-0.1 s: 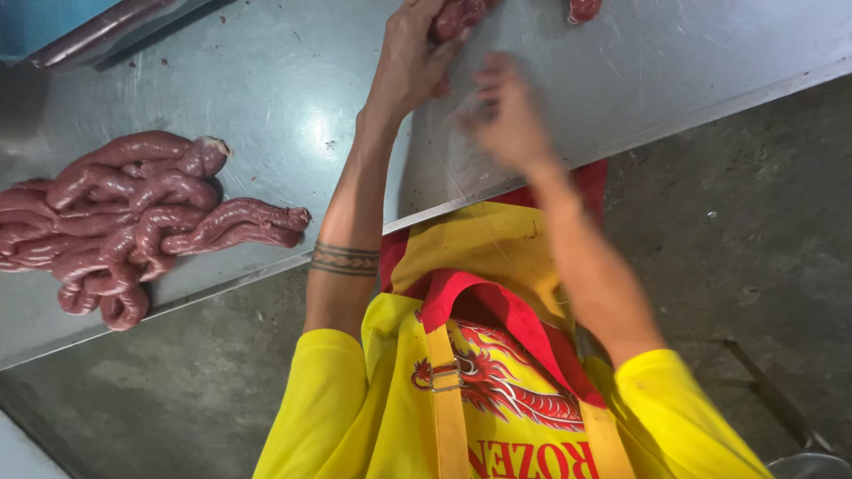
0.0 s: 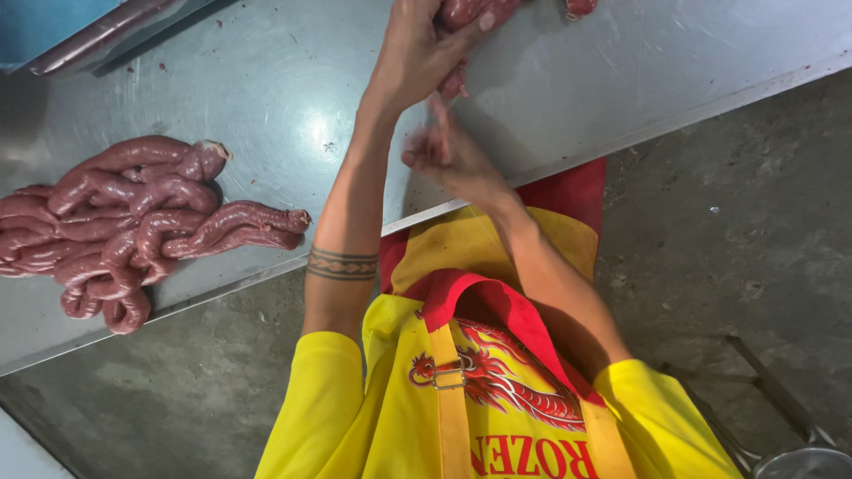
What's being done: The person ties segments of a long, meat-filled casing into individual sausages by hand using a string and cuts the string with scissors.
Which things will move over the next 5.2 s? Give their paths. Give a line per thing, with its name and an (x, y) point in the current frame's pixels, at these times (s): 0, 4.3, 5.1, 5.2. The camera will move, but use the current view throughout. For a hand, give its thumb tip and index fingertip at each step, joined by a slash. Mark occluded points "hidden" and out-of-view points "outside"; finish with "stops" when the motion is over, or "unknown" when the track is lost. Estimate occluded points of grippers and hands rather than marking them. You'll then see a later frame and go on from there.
long meat-filled casing: (466, 16) (252, 81) (182, 168) (174, 179)
left hand: (486, 17)/(469, 12) (172, 121)/(131, 95) (6, 264)/(19, 252) outside

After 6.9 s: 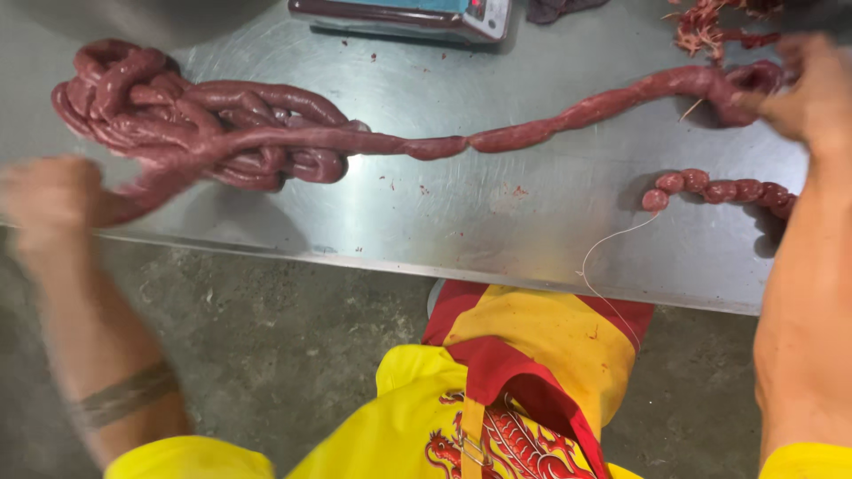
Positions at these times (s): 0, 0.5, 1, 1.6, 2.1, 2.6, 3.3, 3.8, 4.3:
long meat-filled casing: (446, 145) (464, 187) (432, 172) (444, 197) (459, 177) (450, 179) (482, 154) (485, 167) (488, 158)
left hand: (141, 187)/(114, 175) (422, 222)/(415, 205) (349, 181)/(336, 170) (396, 232)/(385, 211) (389, 223)/(385, 213) (370, 224)/(369, 211) (473, 177)/(447, 126) (463, 182)/(441, 138) (460, 176)/(442, 131)
right hand: (742, 96)/(788, 52) (717, 130)/(755, 104) (724, 113)/(750, 80) (474, 196)/(469, 149) (385, 211)/(382, 168) (498, 175)/(500, 132) (815, 126)/(824, 104) unknown

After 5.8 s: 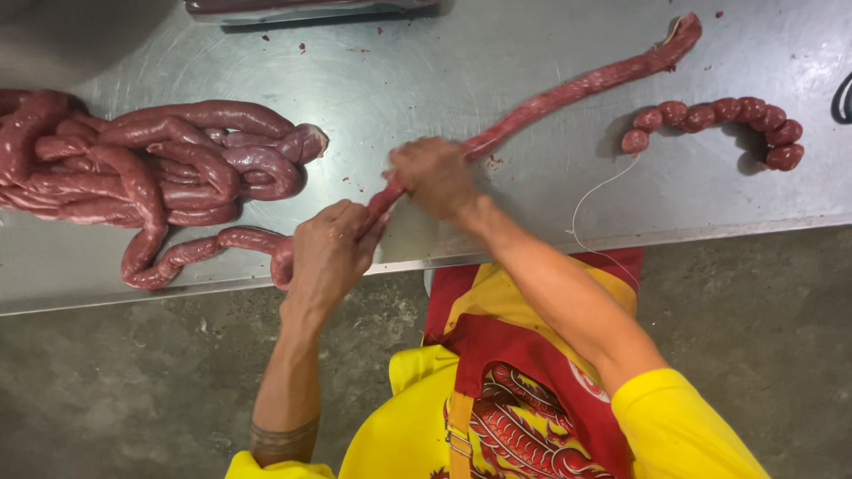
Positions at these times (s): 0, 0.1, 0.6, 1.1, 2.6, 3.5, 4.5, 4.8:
long meat-filled casing: (386, 197) (396, 193) (400, 182) (373, 212) (387, 186) (362, 183) (398, 192) (393, 182)
left hand: (385, 222)/(365, 229) (380, 231)/(362, 237) (371, 235)/(353, 245) (374, 234)/(354, 245) (311, 236)/(286, 255) (451, 180)/(419, 125) (368, 227)/(363, 202) (366, 217)/(369, 192)
right hand: (391, 180)/(403, 179) (394, 163)/(423, 164) (425, 131)/(455, 140) (350, 188)/(385, 196) (489, 99)/(517, 112) (518, 105)/(522, 101) (341, 237)/(329, 195) (423, 156)/(415, 111)

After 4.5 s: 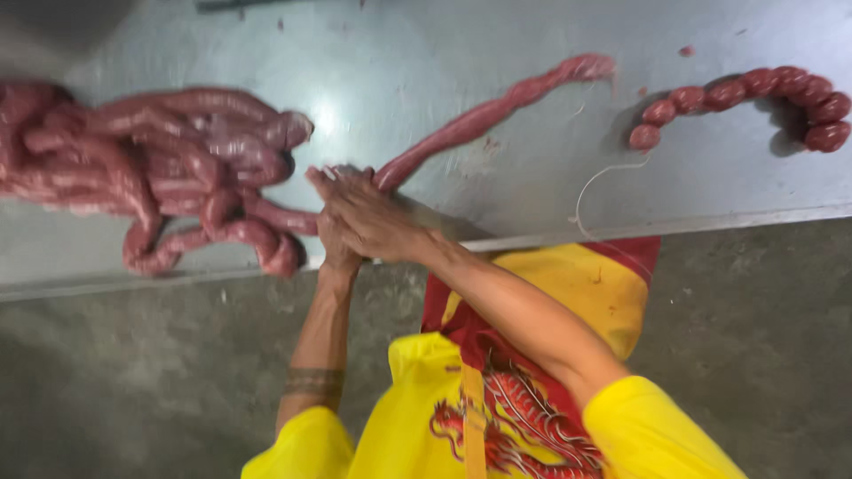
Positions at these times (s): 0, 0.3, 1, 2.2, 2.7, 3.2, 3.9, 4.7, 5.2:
long meat-filled casing: (399, 169) (393, 159) (409, 145) (411, 116) (408, 106) (416, 105) (368, 143) (378, 115) (402, 105)
left hand: (370, 205)/(364, 179) (368, 195)/(370, 169) (386, 172)/(388, 150) (526, 128)/(528, 62) (537, 128)/(527, 120) (564, 148)/(559, 130) (476, 31)/outside (526, 126)/(533, 140) (463, 153)/(475, 150)
right hand: (340, 216)/(328, 173) (422, 130)/(414, 83) (423, 125)/(421, 73) (552, 160)/(548, 138) (561, 166)/(556, 161) (597, 150)/(588, 148) (558, 136)/(550, 134) (504, 75)/(517, 51) (612, 111)/(625, 98)

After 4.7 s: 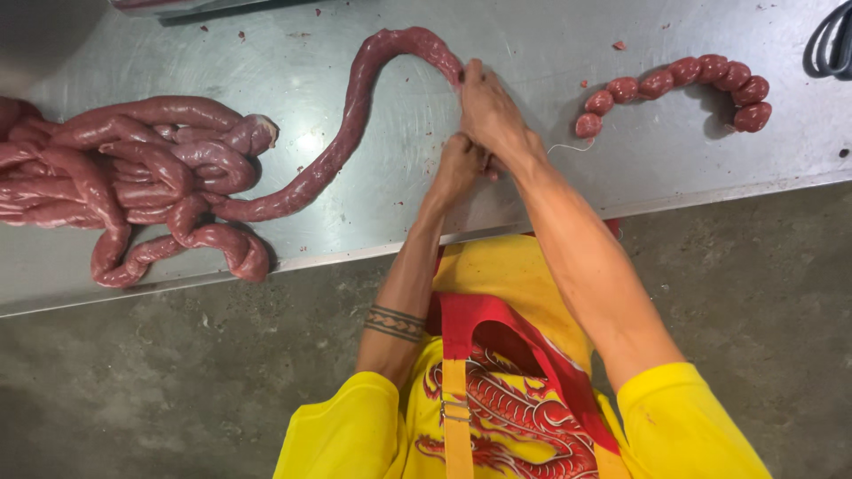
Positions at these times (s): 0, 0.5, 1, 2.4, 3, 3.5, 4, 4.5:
long meat-filled casing: (346, 140) (365, 130) (365, 130) (365, 130) (355, 115) (359, 119) (380, 121) (348, 134)
chain of small tied sausages: (684, 71) (684, 71) (684, 71) (684, 71) (684, 71) (684, 71) (674, 107) (629, 118)
white string: (566, 146) (566, 146) (566, 146) (571, 167) (580, 189) (596, 163) (556, 208) (520, 228)
left hand: (490, 140)/(498, 152) (421, 171)/(433, 168) outside (570, 243)/(572, 231) (521, 104)/(511, 111) (528, 112)/(519, 122) (534, 143)/(534, 148) (492, 197)/(498, 211)
right hand: (465, 94)/(474, 72) (564, 122)/(575, 109) (574, 206)/(574, 201) (555, 254)/(554, 249) (701, 224)/(698, 203) (712, 232)/(700, 208) (684, 343)/(669, 332) (641, 340)/(629, 331)

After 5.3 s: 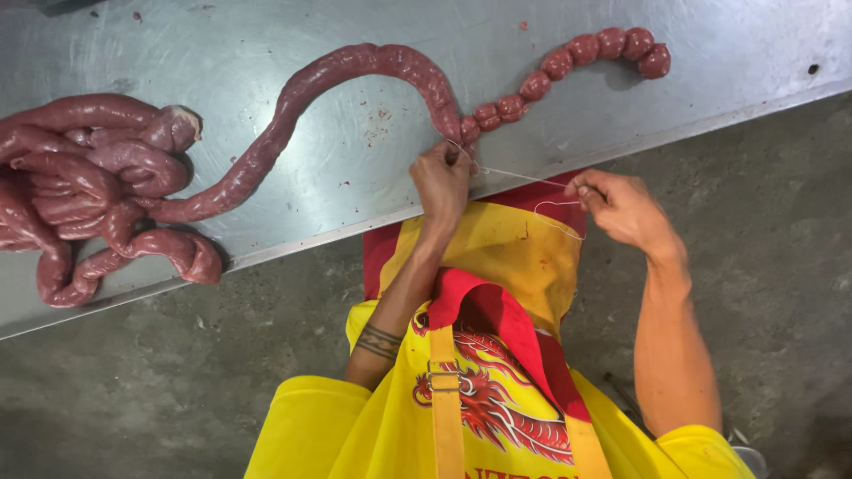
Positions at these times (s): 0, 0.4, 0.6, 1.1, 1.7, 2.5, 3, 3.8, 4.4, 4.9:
long meat-filled casing: (277, 133) (282, 139) (278, 139) (285, 140) (282, 139) (281, 145) (290, 146) (296, 137) (283, 146) (289, 145)
chain of small tied sausages: (558, 63) (536, 94) (535, 90) (544, 84) (522, 91) (517, 102) (517, 105) (511, 114) (498, 117) (507, 119)
white string: (522, 177) (481, 165) (423, 165) (467, 155) (505, 173) (510, 171) (478, 176) (480, 178) (525, 194) (554, 194)
left hand: (464, 149)/(467, 156) (421, 170)/(429, 172) (423, 178)/(433, 178) (431, 152)/(441, 167) (414, 157)/(421, 167) (427, 180)/(401, 159) (411, 161)/(424, 175) (396, 173)/(398, 180) (411, 200)/(385, 177) (410, 190)/(411, 195)
right hand: (580, 194)/(573, 193) (513, 166)/(522, 152) (420, 179)/(442, 165) (498, 155)/(501, 151) (622, 210)/(594, 191) (440, 205)/(433, 175) (549, 187)/(528, 182) (559, 180)/(536, 171) (435, 214)/(424, 179) (422, 191)/(446, 178)

